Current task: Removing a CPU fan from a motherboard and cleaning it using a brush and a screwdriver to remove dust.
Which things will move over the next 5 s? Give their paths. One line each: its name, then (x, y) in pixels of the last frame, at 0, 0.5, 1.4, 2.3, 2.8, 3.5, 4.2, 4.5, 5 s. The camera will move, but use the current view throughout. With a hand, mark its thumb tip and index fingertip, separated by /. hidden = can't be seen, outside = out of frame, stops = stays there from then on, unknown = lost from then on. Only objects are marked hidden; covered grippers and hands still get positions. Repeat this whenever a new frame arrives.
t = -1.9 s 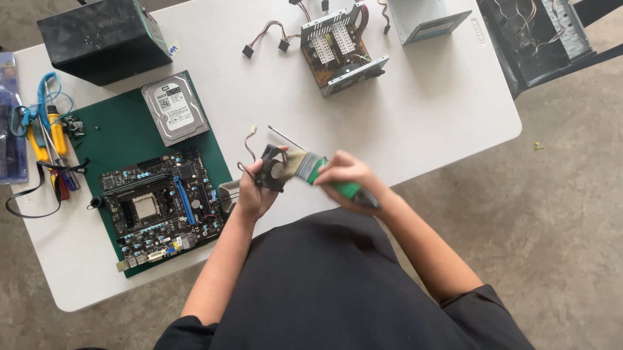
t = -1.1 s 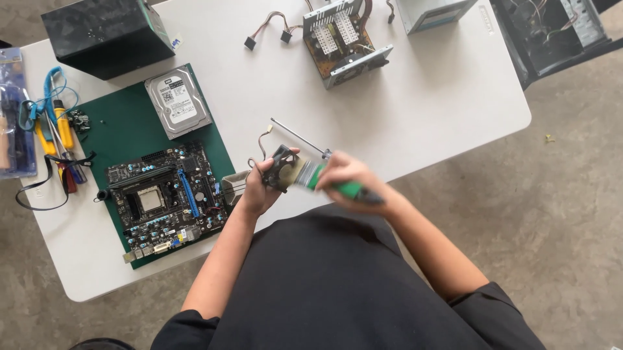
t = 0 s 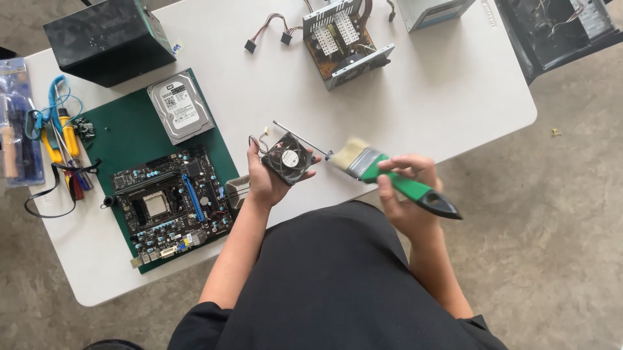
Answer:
small black CPU fan: (289, 158) (292, 169) (289, 167) (290, 163) (285, 166) (283, 171) (288, 176) (288, 177) (303, 178)
green-handled paintbrush: (392, 178) (345, 186) (327, 195) (335, 168) (328, 173) (325, 190) (332, 187) (340, 181) (359, 185)
left hand: (254, 139)/(298, 140) (272, 138)/(305, 147) (279, 145)/(299, 152) (290, 163)/(288, 141) (268, 153)/(281, 134) (267, 153)/(291, 146) (306, 186)/(290, 152) (265, 158)/(283, 150) (278, 162)/(296, 158)
right hand: (380, 174)/(393, 160) (342, 196)/(339, 190) (324, 205)/(323, 204) (334, 175)/(334, 172) (342, 191)/(333, 195) (334, 208)/(330, 210) (342, 206)/(344, 206) (350, 199)/(345, 203) (372, 208)/(361, 206)

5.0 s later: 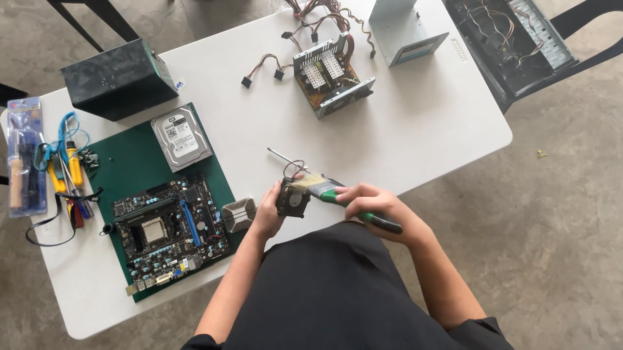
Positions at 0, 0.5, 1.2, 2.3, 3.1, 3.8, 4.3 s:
small black CPU fan: (294, 198) (291, 195) (282, 193) (289, 195) (282, 207) (255, 223) (256, 223)
green-handled paintbrush: (344, 200) (343, 198) (308, 217) (307, 231) (303, 242) (281, 256) (278, 264)
left hand: (269, 184)/(287, 180) (277, 178)/(299, 171) (258, 172)/(298, 164) (274, 183)/(297, 169) (269, 190)/(291, 173) (245, 204)/(264, 191) (246, 207)/(264, 191)
right hand: (356, 221)/(347, 221) (350, 209)/(344, 217) (314, 234)/(306, 233) (290, 238)/(283, 231) (271, 246)/(277, 219) (247, 258)/(259, 229) (246, 269)/(249, 236)

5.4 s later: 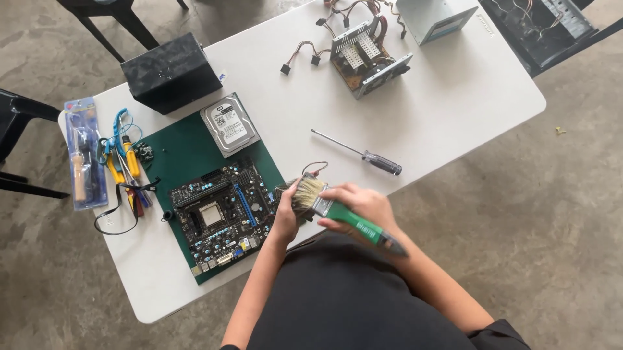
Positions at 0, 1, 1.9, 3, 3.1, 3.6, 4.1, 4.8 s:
small black CPU fan: (307, 196) (311, 196) (304, 195) (311, 193) (310, 193) (318, 185) (321, 184) (314, 186)
green-handled paintbrush: (349, 217) (358, 209) (351, 215) (315, 214) (312, 214) (322, 208) stops
left hand: (297, 184)/(314, 169) (300, 185)/(311, 172) (291, 183)/(310, 166) (306, 185)/(324, 176) (304, 186)/(323, 175) (315, 182)/(333, 174) (320, 184)/(335, 176) (314, 185)/(330, 177)
right hand: (317, 224)/(320, 195) (330, 211)/(331, 192) (316, 222)/(316, 199) (371, 211)/(371, 185) (395, 218)/(398, 206) (423, 276)/(411, 281) (411, 283)/(408, 289) (411, 259)/(401, 257)

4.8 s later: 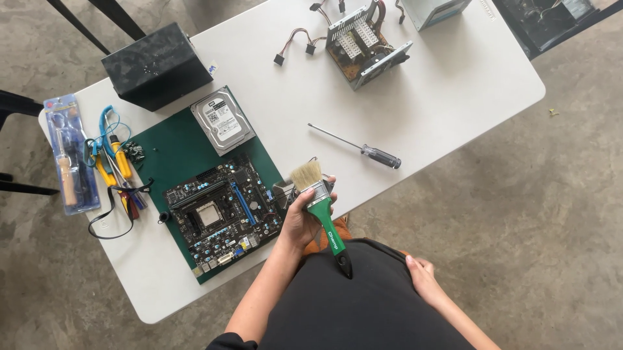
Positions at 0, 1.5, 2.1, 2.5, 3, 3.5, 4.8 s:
small black CPU fan: (314, 191) (309, 187) (309, 185) (309, 185) (304, 180) (298, 179) (304, 199)
green-handled paintbrush: (322, 214) (318, 209) (317, 207) (317, 207) (316, 203) (345, 182) (389, 239)
left hand: (315, 190)/(331, 180) (310, 186)/(327, 178) (309, 185)/(326, 176) (309, 185)/(325, 176) (307, 179)/(318, 165) (273, 176)/(295, 155) (276, 196)/(314, 165)
right hand: (411, 256)/(401, 252) (398, 257)/(403, 255) (399, 253)/(400, 248) (398, 252)/(397, 241) (392, 233)/(383, 225) (386, 216)/(377, 206) (357, 232)/(356, 212)

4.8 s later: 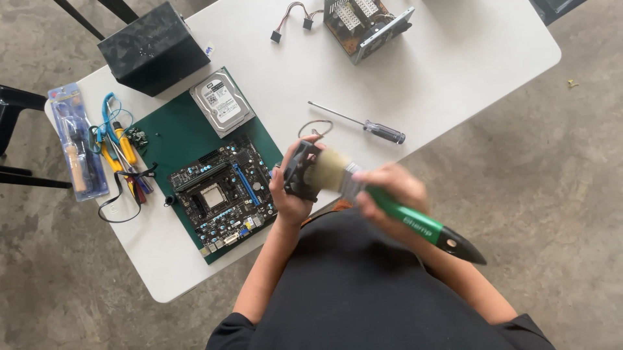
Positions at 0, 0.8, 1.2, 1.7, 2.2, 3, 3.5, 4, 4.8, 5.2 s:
small black CPU fan: (304, 170) (307, 171) (314, 176) (312, 175) (314, 176) (310, 176) (311, 167) (342, 176) (329, 163) (325, 166)
green-handled paintbrush: (389, 203) (382, 201) (374, 223) (367, 223) (374, 228) (381, 213) (367, 190) (393, 181) (390, 207) (385, 188)
left hand: (275, 167)/(313, 135) (286, 174)/(314, 137) (293, 174)/(326, 143) (292, 174)/(324, 143) (297, 182)/(327, 143) (294, 179)/(325, 142) (312, 155)/(290, 148) (313, 167)/(336, 151) (305, 157)/(312, 155) (305, 156)/(313, 150)
right hand: (357, 198)/(355, 178) (347, 195)/(354, 174) (340, 222)/(344, 198) (333, 222)/(329, 211) (337, 227)/(334, 211) (347, 219)/(343, 209) (340, 202)/(354, 169) (373, 171)/(379, 157) (362, 207)/(344, 187) (361, 191)/(346, 178)

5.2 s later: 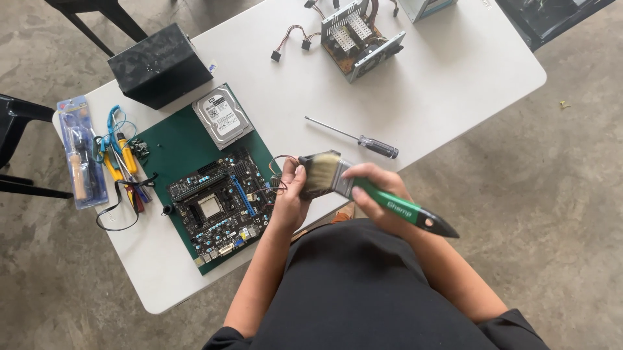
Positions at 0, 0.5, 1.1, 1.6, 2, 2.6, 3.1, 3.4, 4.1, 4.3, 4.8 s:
small black CPU fan: (319, 175) (316, 176) (319, 169) (314, 164) (308, 163) (312, 170) (307, 175) (308, 176) (318, 177) (321, 176) (324, 174)
green-handled paintbrush: (375, 195) (375, 194) (367, 205) (358, 186) (356, 191) (360, 210) (358, 208) (360, 206) (365, 198) (369, 198) (373, 193)
left hand: (300, 165)/(308, 160) (298, 166)/(304, 158) (299, 161)/(306, 156) (298, 158)/(306, 155) (295, 155)/(302, 157) (292, 163)/(300, 162) (289, 167)/(295, 165) (293, 170)/(296, 168) (306, 173)/(305, 168) (306, 173)/(305, 169) (310, 175)/(309, 171)
right hand: (352, 198)/(338, 185) (355, 183)/(343, 175) (332, 201)/(332, 163) (328, 180)/(324, 162) (323, 186)/(319, 166) (328, 204)/(321, 187) (325, 208)/(316, 192) (324, 204)/(317, 190) (337, 196)/(335, 182) (343, 194)/(342, 180) (343, 184)/(346, 179)

